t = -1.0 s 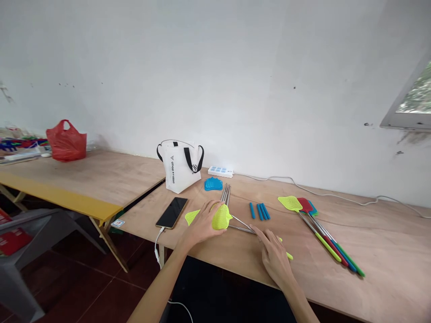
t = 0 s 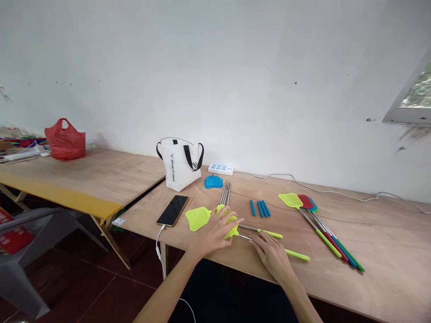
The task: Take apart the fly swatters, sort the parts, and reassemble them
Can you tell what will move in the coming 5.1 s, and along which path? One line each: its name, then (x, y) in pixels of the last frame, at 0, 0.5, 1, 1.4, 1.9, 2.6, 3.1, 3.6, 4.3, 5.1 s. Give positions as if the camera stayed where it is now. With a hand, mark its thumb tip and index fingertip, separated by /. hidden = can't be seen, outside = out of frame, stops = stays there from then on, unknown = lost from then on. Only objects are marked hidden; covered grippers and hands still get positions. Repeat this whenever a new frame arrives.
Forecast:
yellow-green swatter head: (229, 224) (230, 223) (225, 225) (230, 226) (230, 228) (228, 224) (222, 221) (225, 222) (223, 226) (217, 222)
telescopic rod with yellow-green grip: (274, 248) (278, 249) (277, 247) (281, 248) (281, 250) (278, 251) (278, 239) (281, 242) (277, 252) (263, 241)
left hand: (229, 237)/(245, 221) (237, 233)/(245, 224) (234, 220)/(227, 210) (236, 221)/(227, 213) (236, 220)/(229, 214) (233, 219)/(226, 213) (231, 212)/(226, 213) (234, 217)/(228, 217) (230, 226)/(224, 223) (225, 215)/(222, 211)
right hand: (253, 241)/(248, 238) (257, 239)/(249, 235) (256, 239)/(250, 237) (260, 240)/(251, 235) (260, 241)/(253, 240) (255, 239)/(250, 237) (258, 234)/(252, 230) (259, 234)/(256, 240) (255, 240)/(251, 245) (250, 235)/(244, 233)

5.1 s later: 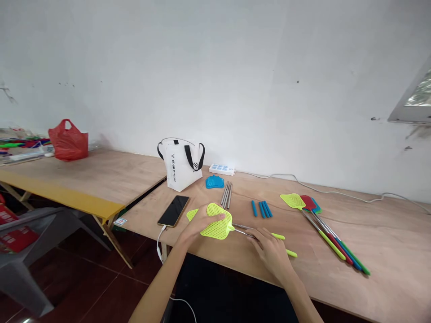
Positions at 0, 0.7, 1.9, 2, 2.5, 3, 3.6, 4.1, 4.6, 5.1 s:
yellow-green swatter head: (193, 215) (201, 219) (223, 216) (225, 216) (229, 228) (224, 218) (229, 221) (233, 223) (211, 208) (231, 220)
telescopic rod with yellow-green grip: (257, 231) (257, 231) (276, 238) (273, 238) (278, 232) (278, 237) (288, 248) (296, 251) (264, 223) (276, 230)
left hand: (226, 216)/(222, 212) (203, 218)/(201, 201) (224, 205)/(222, 207) (226, 207)/(224, 208) (233, 215)/(232, 218) (223, 203)/(225, 206) (228, 208)/(227, 212) (232, 210)/(229, 212) (213, 198)/(212, 199) (223, 219)/(223, 209)
right hand: (251, 236)/(245, 234) (254, 237)/(255, 229) (265, 230)/(268, 235) (263, 229)/(265, 235) (270, 226)/(264, 219) (263, 232)/(256, 227) (260, 238)/(258, 239) (262, 238)/(262, 244) (286, 232)/(285, 229) (300, 236)/(300, 236)

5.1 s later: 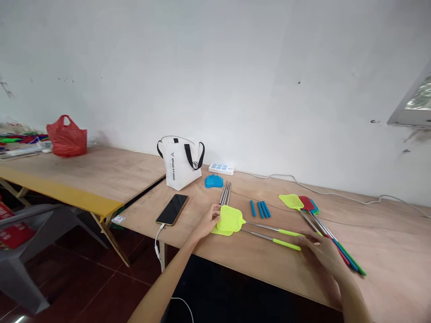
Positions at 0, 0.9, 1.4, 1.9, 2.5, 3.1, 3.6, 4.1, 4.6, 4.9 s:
yellow-green swatter head: (230, 219) (219, 217) (219, 217) (219, 217) (219, 217) (219, 217) (221, 219) (222, 218) (204, 212) (206, 221)
telescopic rod with yellow-green grip: (275, 230) (256, 226) (256, 226) (256, 226) (256, 226) (256, 226) (259, 229) (261, 227) (261, 226) (262, 233)
left hand: (222, 218)/(222, 209) (213, 214)/(216, 209) (212, 215)/(215, 208) (213, 214)/(216, 209) (213, 214)/(216, 209) (213, 214)/(216, 209) (222, 223)/(223, 214) (223, 221)/(224, 212) (234, 220)/(233, 223) (242, 228)/(235, 232)
right hand: (299, 236)/(299, 236) (285, 233)/(283, 235) (286, 234)/(285, 235) (289, 235)/(282, 231) (288, 234)/(282, 229) (286, 232)/(280, 230) (281, 231)/(280, 233) (279, 230)/(279, 234) (278, 231)/(276, 232) (267, 235)/(264, 236)

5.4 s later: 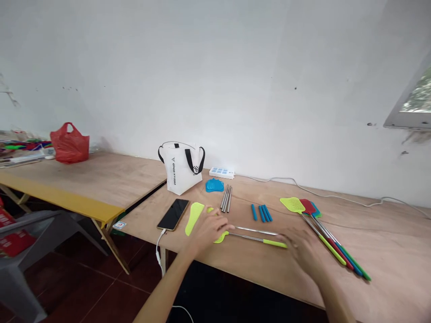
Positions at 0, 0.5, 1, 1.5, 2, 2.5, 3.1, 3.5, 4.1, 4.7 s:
yellow-green swatter head: (196, 219) (182, 212) (188, 212) (199, 220) (204, 223) (200, 220) (192, 220) (183, 215) (174, 215) (201, 224)
telescopic rod with yellow-green grip: (267, 232) (271, 230) (275, 232) (265, 233) (256, 240) (243, 249) (256, 237) (267, 229) (263, 241) (260, 242)
left hand: (232, 224)/(224, 230) (220, 217)/(214, 223) (226, 219)/(219, 226) (243, 227)/(234, 235) (248, 237)/(236, 241) (245, 250)/(228, 247) (236, 232)/(223, 235) (225, 224)/(213, 228) (218, 224)/(209, 229) (242, 235)/(230, 239)
right hand: (284, 239)/(281, 240) (314, 241)/(311, 239) (313, 240)/(314, 249) (273, 235)/(272, 240) (257, 238)/(258, 248) (245, 246)/(254, 268) (266, 239)/(269, 245) (310, 238)/(304, 240) (305, 254)/(318, 271) (270, 241)/(274, 254)

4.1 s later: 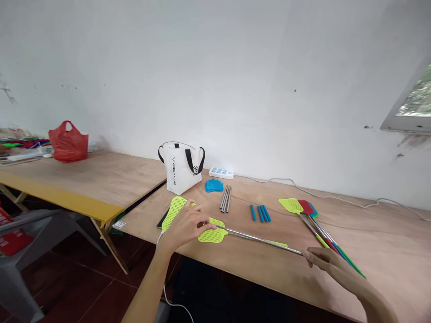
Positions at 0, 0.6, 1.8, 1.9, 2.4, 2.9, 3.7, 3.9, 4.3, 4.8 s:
yellow-green swatter head: (212, 231) (212, 231) (212, 231) (212, 231) (235, 249) (214, 233) (172, 217) (175, 216) (175, 210) (184, 213)
yellow-green swatter head: (174, 214) (202, 224) (220, 221) (219, 222) (214, 225) stops
telescopic rod with yellow-green grip: (259, 240) (259, 240) (259, 240) (255, 239) (283, 248) (268, 245) (257, 229) (260, 231) (263, 227) (260, 236)
telescopic rod with yellow-green grip: (261, 240) (259, 241) (254, 233) stops
left hand: (218, 224)/(208, 228) (241, 235)/(229, 239) (227, 228)/(228, 222) (227, 228)/(228, 225) (229, 229)/(227, 228) (252, 244)/(249, 238) (216, 222)/(212, 226) (218, 220)/(212, 226) (215, 214)/(205, 220) (231, 225)/(224, 228)
right hand: (302, 254)/(315, 270) (268, 241)/(272, 254) (263, 235)/(260, 234) (258, 239)/(256, 236) (285, 245)/(284, 248) (272, 245)/(268, 245) (295, 236)/(290, 237) (303, 240)/(299, 239) (308, 238)/(307, 237) (283, 241)/(283, 250)

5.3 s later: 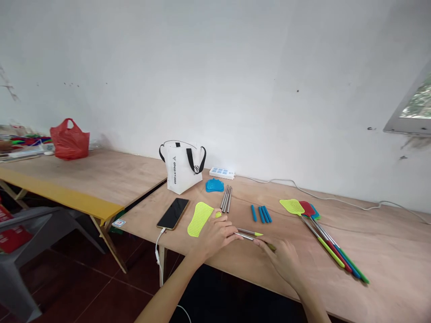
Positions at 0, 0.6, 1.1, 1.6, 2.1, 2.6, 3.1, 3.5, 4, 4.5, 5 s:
yellow-green swatter head: (201, 220) (190, 215) (196, 218) (201, 222) (195, 219) (201, 223) (189, 217) (182, 214) (178, 210) (190, 218) (200, 225)
telescopic rod with yellow-green grip: (255, 240) (257, 233) (255, 236) (260, 243) (255, 233) (259, 241) (265, 229) (266, 228) (263, 236) (265, 233) (262, 241)
left hand: (244, 236)/(235, 236) (233, 223)/(225, 229) (242, 230)/(231, 236) (247, 240)/(235, 239) (240, 228)/(230, 232) (248, 240)/(236, 240) (228, 223)/(224, 229) (225, 220)/(219, 225) (221, 221)/(214, 224) (236, 227)/(230, 230) (246, 236)/(234, 241)
right hand: (257, 239)/(252, 242) (274, 238)/(271, 238) (264, 240)/(261, 240) (254, 241)/(253, 242) (265, 239)/(266, 238) (256, 240)/(254, 244) (296, 234)/(294, 236) (304, 236)/(303, 235) (300, 245)/(303, 257) (279, 237)/(278, 238) (257, 240)/(256, 241)

